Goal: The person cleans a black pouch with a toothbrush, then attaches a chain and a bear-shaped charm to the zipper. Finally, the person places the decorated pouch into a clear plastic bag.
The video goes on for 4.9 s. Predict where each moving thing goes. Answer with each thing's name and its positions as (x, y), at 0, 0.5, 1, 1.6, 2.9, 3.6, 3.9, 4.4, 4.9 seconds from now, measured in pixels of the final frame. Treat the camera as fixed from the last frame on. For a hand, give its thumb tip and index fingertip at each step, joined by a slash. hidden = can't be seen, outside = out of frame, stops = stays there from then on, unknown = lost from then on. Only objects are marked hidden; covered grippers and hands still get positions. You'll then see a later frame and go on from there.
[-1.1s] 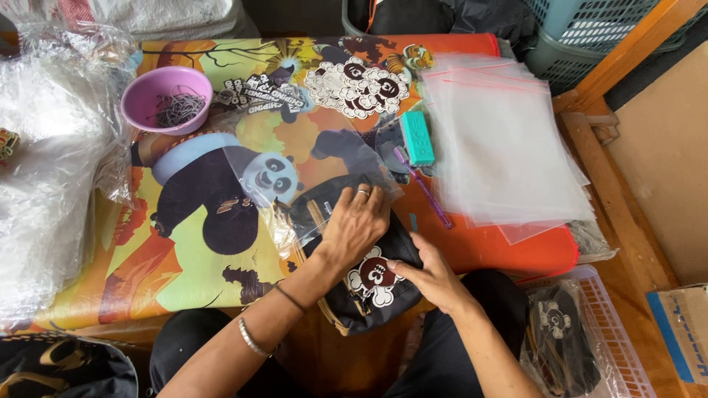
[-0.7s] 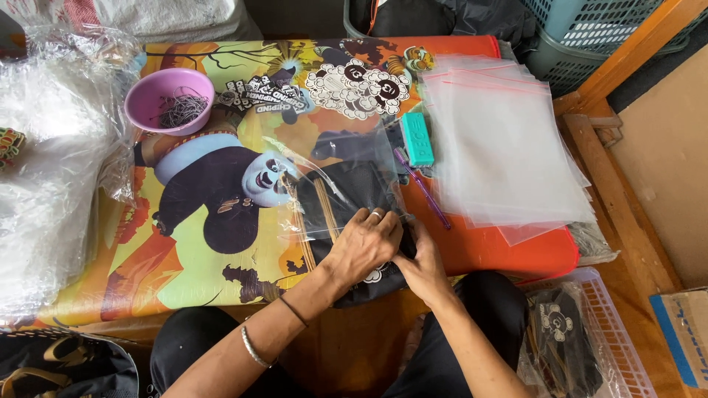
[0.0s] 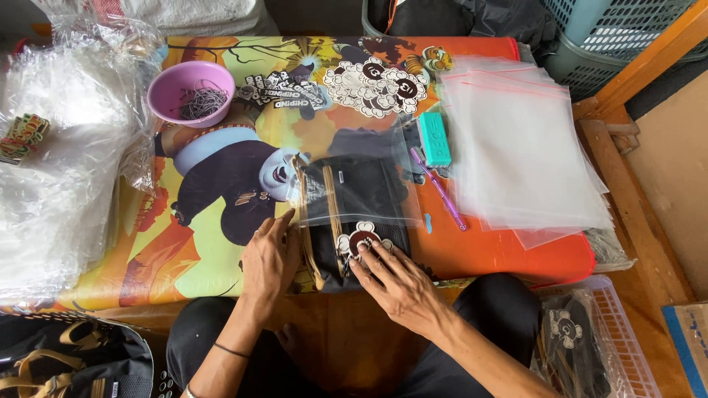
black pouch with tan zippers and bear charm: (353, 221) (350, 176) (348, 156) (344, 140) (347, 154) stops
clear plastic bag: (354, 179) (360, 170) (362, 163) (358, 159) (357, 174) (348, 172) stops
left hand: (293, 230)/(292, 210) (301, 235)/(307, 213) (300, 233)/(306, 208) (299, 238)/(304, 207) (320, 249)/(327, 241) (327, 243)/(319, 232) (295, 157)/(302, 152) (264, 100)/(267, 99) (258, 49)/(255, 43)
right hand: (380, 277)/(353, 263) (365, 241)/(343, 216) (365, 222)/(341, 183) (351, 201)/(337, 164) (401, 248)/(383, 238) (373, 200)/(374, 203) (316, 118)/(317, 118) (294, 94)/(294, 96) (275, 64)/(278, 61)

